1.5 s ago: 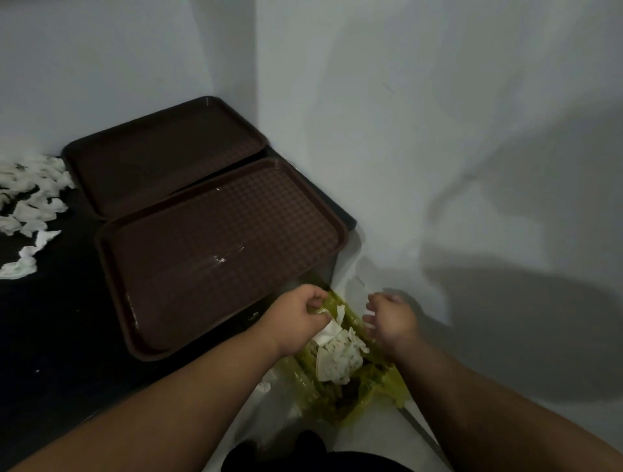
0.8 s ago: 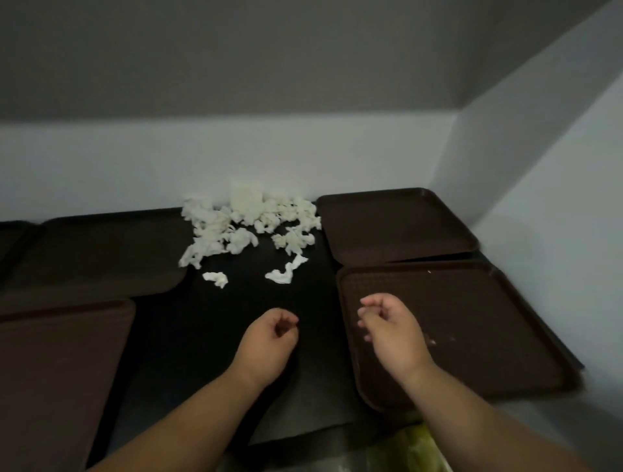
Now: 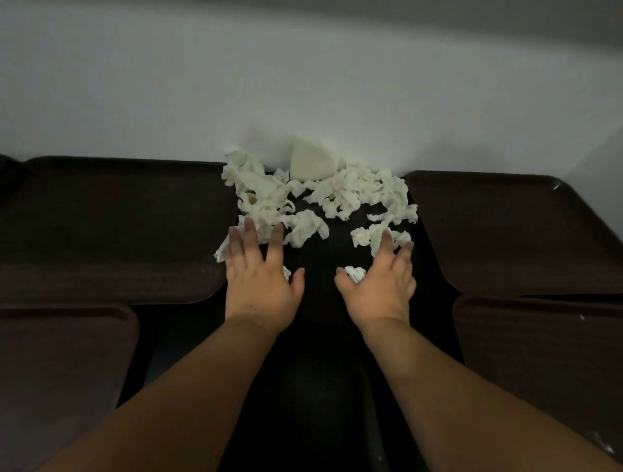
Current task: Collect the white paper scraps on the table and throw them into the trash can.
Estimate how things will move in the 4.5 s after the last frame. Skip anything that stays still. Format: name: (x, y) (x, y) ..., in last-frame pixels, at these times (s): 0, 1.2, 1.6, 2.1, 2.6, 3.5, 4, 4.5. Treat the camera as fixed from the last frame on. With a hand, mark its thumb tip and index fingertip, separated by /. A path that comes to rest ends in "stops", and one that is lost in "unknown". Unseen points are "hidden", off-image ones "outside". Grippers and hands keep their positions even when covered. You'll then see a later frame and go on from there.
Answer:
small crumpled white paper scrap: (286, 273) (326, 340) (584, 387) outside outside outside stops
twisted white paper scrap: (355, 274) (458, 361) outside hidden hidden hidden hidden hidden
left hand: (301, 266)/(275, 221) (333, 358)/(343, 360) outside outside outside outside (328, 425)/(304, 363) (333, 284)/(306, 231)
right hand: (340, 269)/(389, 233) (461, 369)/(450, 375) outside outside outside outside (428, 424)/(430, 374) (354, 284)/(392, 248)

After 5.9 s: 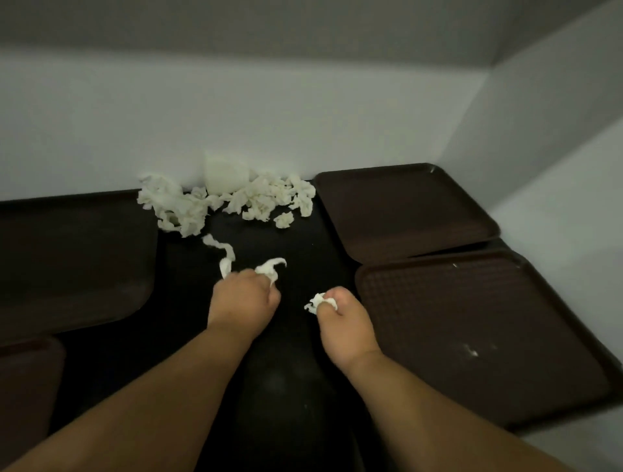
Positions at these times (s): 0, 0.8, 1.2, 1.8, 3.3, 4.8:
crumpled white paper scraps: (268, 270) outside outside hidden hidden hidden
small crumpled white paper scrap: (319, 304) outside outside outside hidden hidden
curled white paper scrap: (297, 234) (297, 234) (297, 234) (297, 234) (289, 280) (358, 328)
bent white paper scrap: (222, 253) (317, 328) (317, 328) (317, 328) hidden (255, 275)
left hand: (271, 283)/(263, 293) outside outside outside (249, 281)/(229, 242) (240, 277)/(253, 276)
right hand: (322, 303)/(315, 304) outside outside outside (268, 279)/(285, 243) (348, 303)/(346, 315)

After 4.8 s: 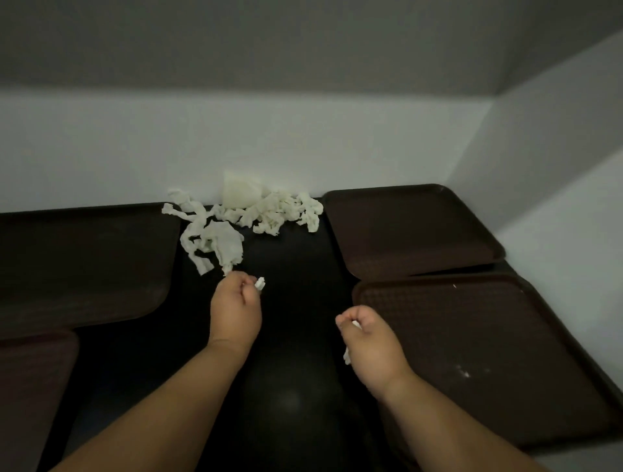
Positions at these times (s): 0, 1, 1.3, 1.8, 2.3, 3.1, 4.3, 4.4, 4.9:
curled white paper scrap: (350, 341) outside hidden hidden hidden hidden hidden hidden hidden
bent white paper scrap: (259, 284) (579, 460) outside hidden hidden hidden hidden hidden hidden
wad of white paper: (224, 243) (224, 243) (224, 243) (224, 243) (224, 243) (224, 243) (224, 243) (230, 229) (230, 236)
left hand: (244, 285)/(255, 285) outside outside outside (576, 400)/(600, 406) (214, 335)/(222, 328) (246, 246)/(227, 215) (245, 240)/(225, 211) (238, 237)/(231, 237)
right hand: (339, 316)/(337, 326) outside outside outside outside/(622, 421) (345, 303)/(338, 299) (280, 235)/(308, 210) (285, 226)/(308, 199) (303, 219)/(301, 211)

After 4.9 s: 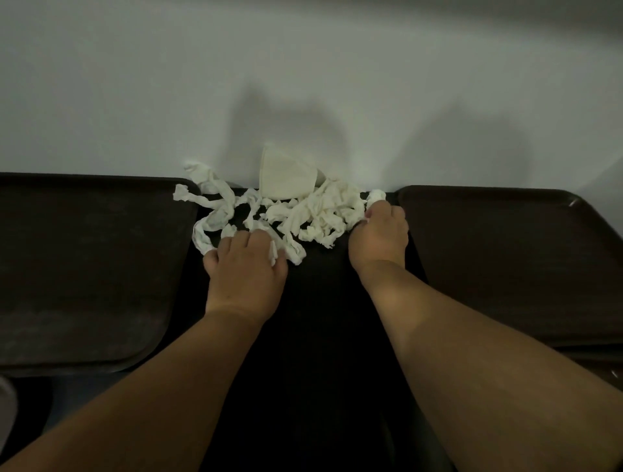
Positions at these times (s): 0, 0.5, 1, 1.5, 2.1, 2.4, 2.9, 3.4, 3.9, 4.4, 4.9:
wad of white paper: (265, 239) (291, 315) (371, 390) outside outside outside hidden hidden hidden hidden hidden
thin twisted white paper scrap: (373, 204) (380, 311) (538, 409) outside outside outside hidden hidden hidden hidden hidden
left hand: (277, 247)/(267, 245) (272, 323)/(286, 310) (402, 409)/(390, 451) outside outside outside outside outside outside outside/(255, 400) (327, 357)/(287, 282)
right hand: (371, 226)/(369, 213) (402, 335)/(403, 315) outside/(601, 455) unknown

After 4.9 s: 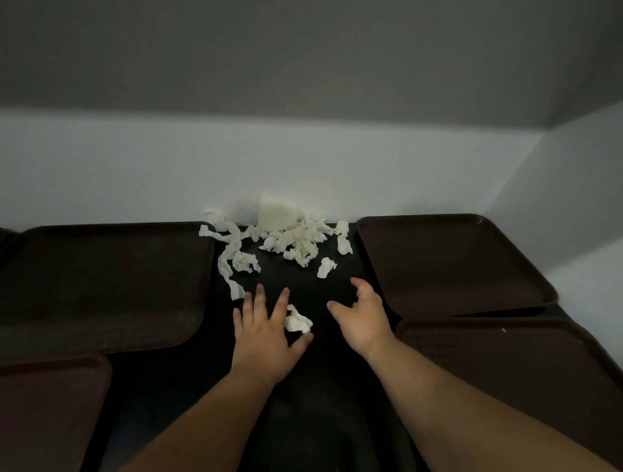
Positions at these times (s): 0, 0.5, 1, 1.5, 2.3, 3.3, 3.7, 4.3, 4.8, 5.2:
bunch of crumpled white paper: (298, 321) (268, 279) (274, 272) (304, 332) outside outside hidden hidden hidden hidden
small white paper scrap: (326, 268) (328, 271) (330, 274) (407, 356) outside hidden hidden hidden hidden hidden
long twisted white paper strip: (229, 251) (229, 251) (229, 251) (241, 268) stops
left hand: (311, 328)/(282, 281) (275, 276)/(261, 255) (281, 281)/(271, 280) (307, 328)/(299, 349) outside outside outside (304, 413)/(309, 399) (254, 363)/(234, 318) (277, 320)/(253, 282)
right hand: (329, 300)/(352, 274) (312, 259)/(338, 230) (328, 273)/(324, 275) (402, 359)/(394, 350) outside outside outside (430, 395)/(420, 386) (320, 353)/(330, 326) (308, 326)/(327, 291)

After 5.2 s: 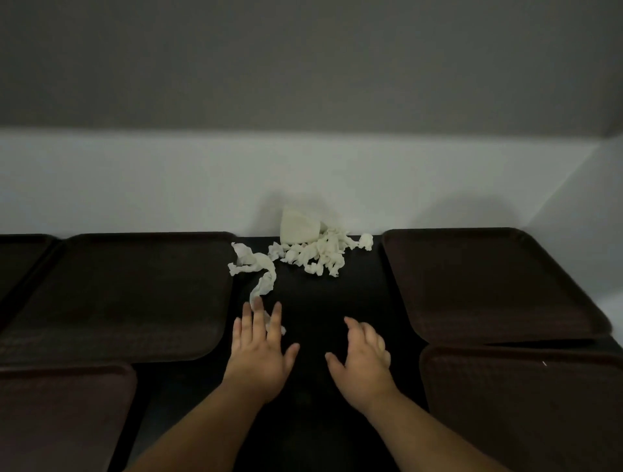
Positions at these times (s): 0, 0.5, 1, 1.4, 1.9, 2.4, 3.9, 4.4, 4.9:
long twisted white paper strip: (263, 274) (257, 263) (259, 263) (261, 265) (275, 343) outside hidden hidden hidden
small white paper ball: (365, 241) (365, 241) (362, 260) (360, 278) (407, 433) outside hidden hidden hidden
left hand: (296, 337)/(273, 297) (292, 278)/(277, 256) (280, 278)/(280, 272) (282, 277)/(282, 272) (292, 365)/(295, 365) outside outside outside (264, 398)/(271, 402)
right hand: (326, 347)/(348, 310) (327, 302)/(349, 270) (356, 257)/(363, 226) (362, 278)/(355, 272) (401, 438)/(395, 419) outside outside outside (345, 400)/(343, 387)

